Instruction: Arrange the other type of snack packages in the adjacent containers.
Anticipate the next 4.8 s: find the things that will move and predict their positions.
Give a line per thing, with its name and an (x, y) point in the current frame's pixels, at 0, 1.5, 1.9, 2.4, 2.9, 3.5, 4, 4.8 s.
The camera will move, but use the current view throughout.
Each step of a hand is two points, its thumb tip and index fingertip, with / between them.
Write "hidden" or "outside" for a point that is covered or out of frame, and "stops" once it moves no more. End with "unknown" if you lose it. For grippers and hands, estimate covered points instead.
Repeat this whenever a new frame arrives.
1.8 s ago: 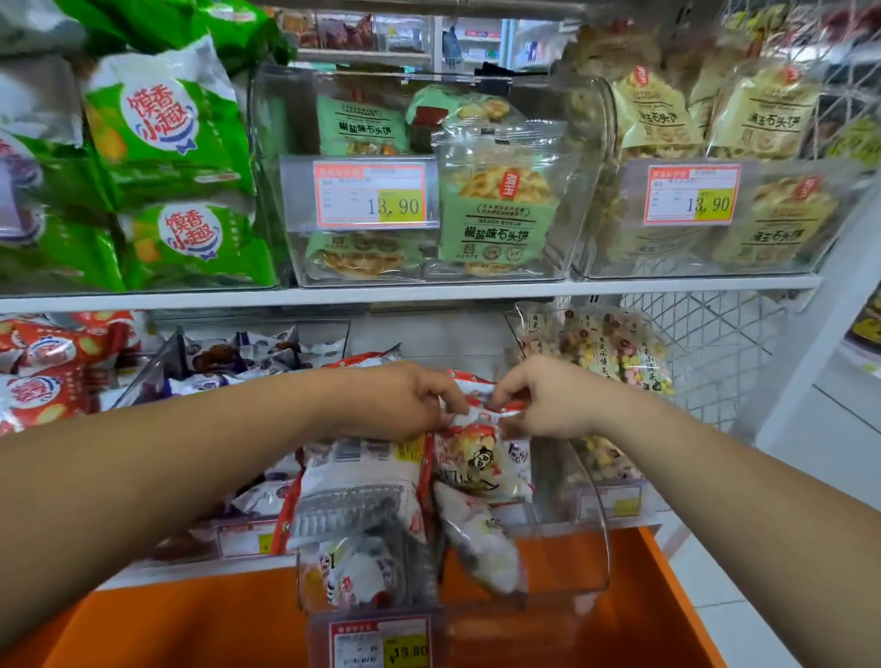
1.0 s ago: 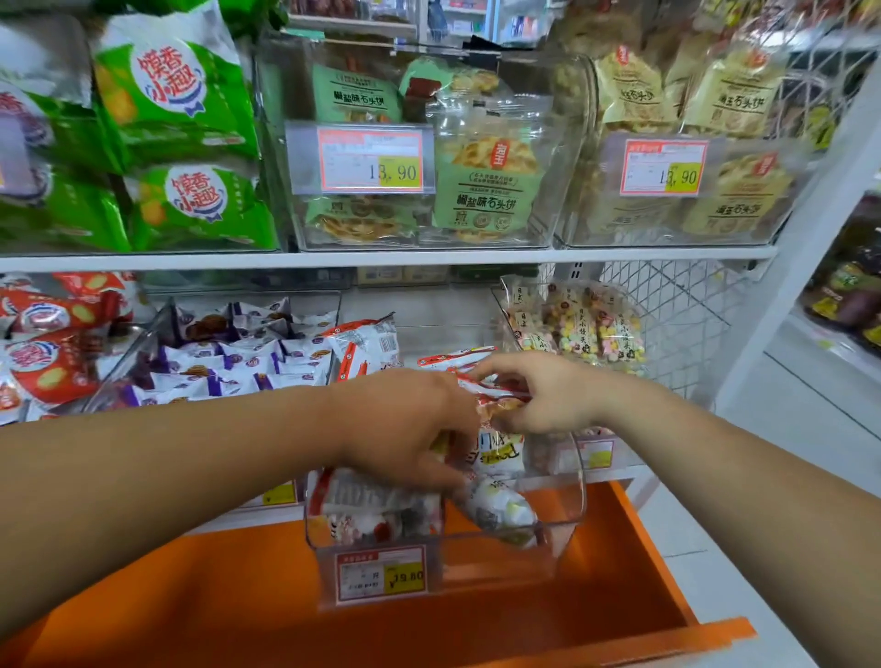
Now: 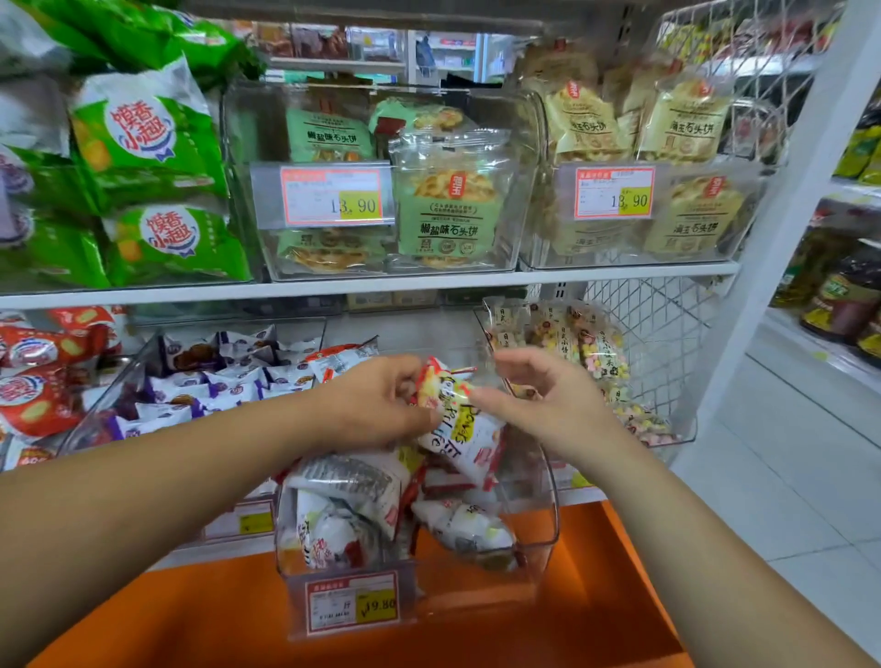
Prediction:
white snack packet with red edges: (465, 530) (437, 475) (442, 503) (477, 537) (500, 544) (455, 506) (448, 541) (475, 544)
white snack packet with red edges: (458, 420) (490, 430) (473, 462) (465, 472) (483, 464) (488, 460) (471, 443) (487, 473)
left hand: (446, 416)/(446, 401) (420, 450)/(425, 436) (404, 451)/(431, 452) (456, 468)/(405, 467) (470, 543)/(484, 533) (433, 439)/(451, 453) (490, 485)/(415, 478) (454, 520)/(474, 490)
right hand: (474, 392)/(490, 358) (496, 423)/(486, 404) (475, 462)/(465, 423) (474, 460)/(463, 424) (477, 457)/(472, 418) (484, 452)/(474, 420) (486, 426)/(479, 397) (489, 470)/(483, 452)

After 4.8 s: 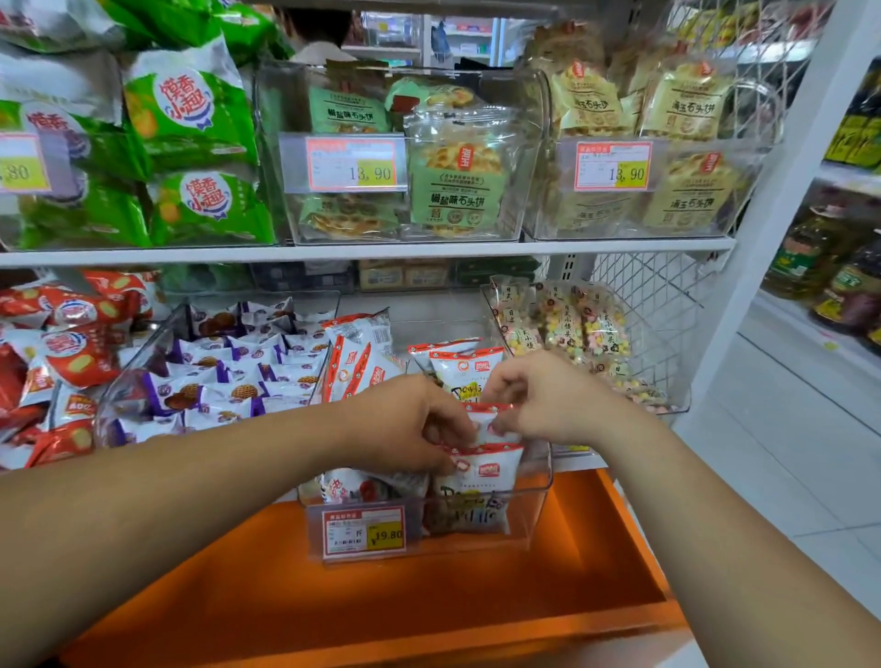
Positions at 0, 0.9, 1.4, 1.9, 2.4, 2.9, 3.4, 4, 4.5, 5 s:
white snack packet with red edges: (475, 489) (485, 461) stops
white snack packet with red edges: (487, 424) (442, 430) (450, 380) stops
white snack packet with red edges: (468, 372) (481, 379) (454, 399) (469, 391) (471, 425) (466, 412) stops
white snack packet with red edges: hidden hidden hidden hidden (451, 388) (451, 385) (452, 382) (449, 351) (459, 340) (453, 330)
left hand: (457, 467)/(476, 442) (472, 402)/(466, 375) (441, 388)/(439, 375) (451, 373)/(449, 374) (418, 415)/(447, 374) (446, 382)/(459, 372) (434, 399)/(446, 382) (428, 322)/(434, 325) (417, 358)/(428, 355) (402, 364)/(444, 369)
right hand: (490, 427)/(485, 409) (443, 469)/(452, 435) (463, 416)/(461, 393) (473, 391)/(473, 338) (491, 420)/(477, 416) (473, 395)/(472, 398) (461, 389)/(473, 391) (448, 352)/(473, 314) (461, 336)/(476, 323) (461, 336)/(452, 310)

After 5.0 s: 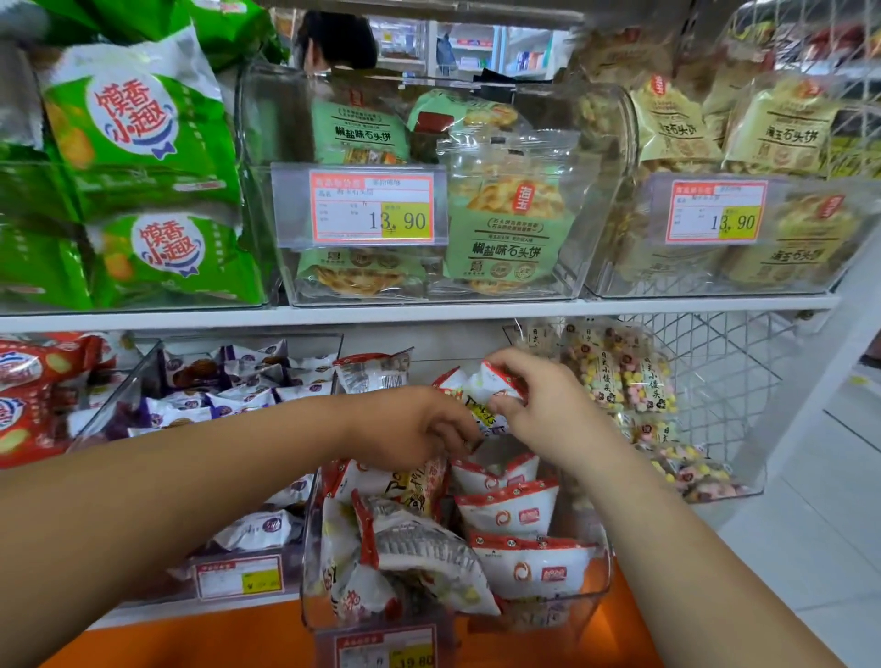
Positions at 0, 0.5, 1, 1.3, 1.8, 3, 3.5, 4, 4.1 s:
white snack packet with red edges: (482, 394) (462, 404) (463, 411) (483, 428) (472, 455) (473, 449) stops
white snack packet with red edges: hidden hidden hidden hidden (414, 436) (463, 394) (474, 406) stops
white snack packet with red edges: (424, 551) (424, 551) (424, 551) (424, 551) (424, 551) (424, 551) (424, 551) (429, 566) (423, 576)
left hand: (420, 435)/(471, 441) (435, 410)/(455, 404) (466, 394)/(453, 399) (481, 411)/(480, 424) (423, 453)/(433, 426) (480, 384)/(484, 356) (456, 395)/(475, 388) (431, 515)/(446, 488) (428, 551)/(445, 513)
right hand: (492, 401)/(480, 368) (482, 455)/(472, 436) (482, 435)/(486, 414) (484, 438)/(472, 358) (489, 435)/(458, 422) (479, 449)/(488, 362) (476, 432)/(475, 359) (478, 419)/(476, 372) (481, 416)/(476, 379)

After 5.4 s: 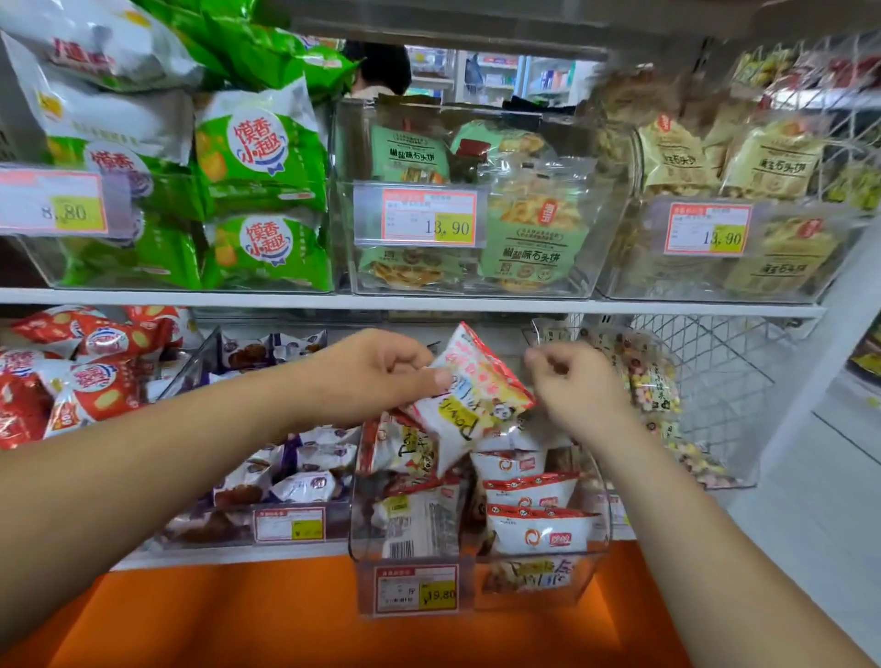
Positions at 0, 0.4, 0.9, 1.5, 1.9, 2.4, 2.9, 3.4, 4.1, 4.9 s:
white snack packet with red edges: (468, 395) (489, 398) stops
white snack packet with red edges: (420, 521) (420, 521) (423, 524) (424, 452) (414, 443) (416, 535) stops
white snack packet with red edges: hidden hidden hidden (392, 502) (392, 502) (392, 502) (420, 497) (417, 499) (412, 501) (419, 477)
left hand: (453, 374)/(410, 392) (432, 402)/(427, 402) (433, 530)/(457, 467) (396, 437)/(414, 414) (404, 434)/(404, 400) (419, 451)/(443, 443) (425, 512)/(457, 480) (420, 508)/(448, 499) (421, 515)/(445, 509) (399, 477)/(390, 472)
right hand: (529, 352)/(530, 378) (451, 453)/(458, 421) (465, 441)/(457, 420) (438, 423)/(438, 387) (420, 449)/(429, 389) (436, 518)/(433, 510) (462, 465)/(461, 419) (448, 506)/(474, 443) (450, 507)/(488, 462) (438, 475)/(441, 448)

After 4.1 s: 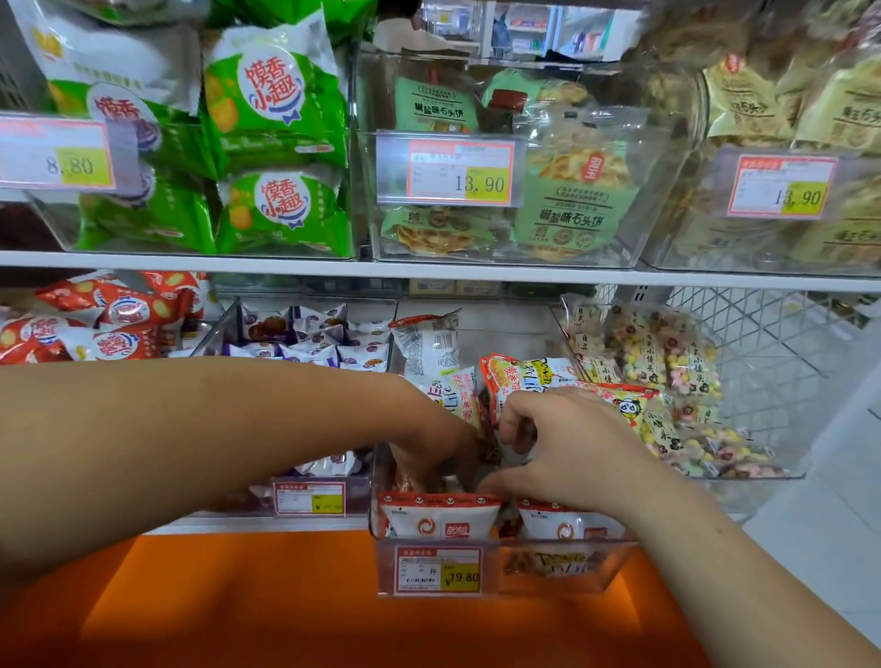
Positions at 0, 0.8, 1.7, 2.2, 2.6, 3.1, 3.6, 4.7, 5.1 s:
white snack packet with red edges: (434, 479) (442, 456) (437, 473) stops
white snack packet with red edges: (449, 397) (449, 397) (442, 419) (450, 396) (458, 442) (452, 453) stops
white snack packet with red edges: (427, 343) (427, 343) (427, 343) (427, 343) (427, 343) (432, 354) (434, 355) (426, 376) (444, 364)
left hand: (442, 493)/(466, 488) (421, 455)/(412, 449) (446, 419)/(457, 401) (453, 403)/(473, 370) (446, 457)/(456, 436) (407, 347)/(422, 353) (434, 351)/(435, 316) (412, 353)/(425, 348) (423, 353)/(430, 339)
right hand: (474, 487)/(515, 442) (462, 454)/(465, 426) (481, 418)/(471, 383) (462, 408)/(494, 406) (502, 389)/(486, 382) (472, 386)/(453, 385) (482, 375)/(464, 368) (475, 380)/(474, 354) (458, 379)/(468, 362)

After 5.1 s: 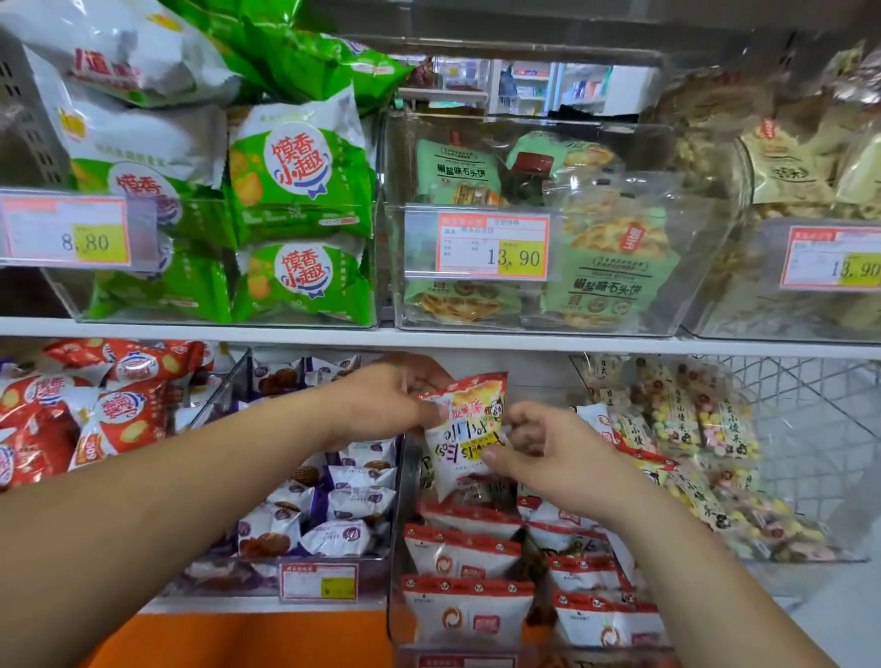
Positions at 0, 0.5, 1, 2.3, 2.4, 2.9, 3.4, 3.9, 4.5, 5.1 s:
white snack packet with red edges: (645, 479) (645, 479) (645, 479) (645, 479) (638, 482) (603, 494) (588, 437) (498, 395) (480, 385) (477, 426)
white snack packet with red edges: (465, 430) (476, 452) (469, 471) (472, 489) (472, 489) (484, 492) (475, 493) (488, 491) stops
white snack packet with red edges: hidden hidden hidden (468, 438) (473, 445) (491, 449) (466, 461) (452, 459) stops
left hand: (442, 417)/(450, 401) (441, 418)/(461, 401) (413, 447)/(447, 469) (485, 453)/(484, 433) (473, 457)/(474, 444) (501, 474)/(493, 457) (462, 475)/(480, 450) (483, 400)/(458, 407) (449, 355)/(443, 371) (463, 430)/(465, 418)
right hand: (481, 448)/(491, 427) (496, 462)/(473, 413) (475, 477)/(459, 446) (481, 467)/(488, 452) (524, 420)/(504, 405) (593, 410)/(592, 414) (583, 390)/(610, 404) (527, 369)/(527, 389) (484, 467)/(512, 402) (530, 417)/(519, 414)

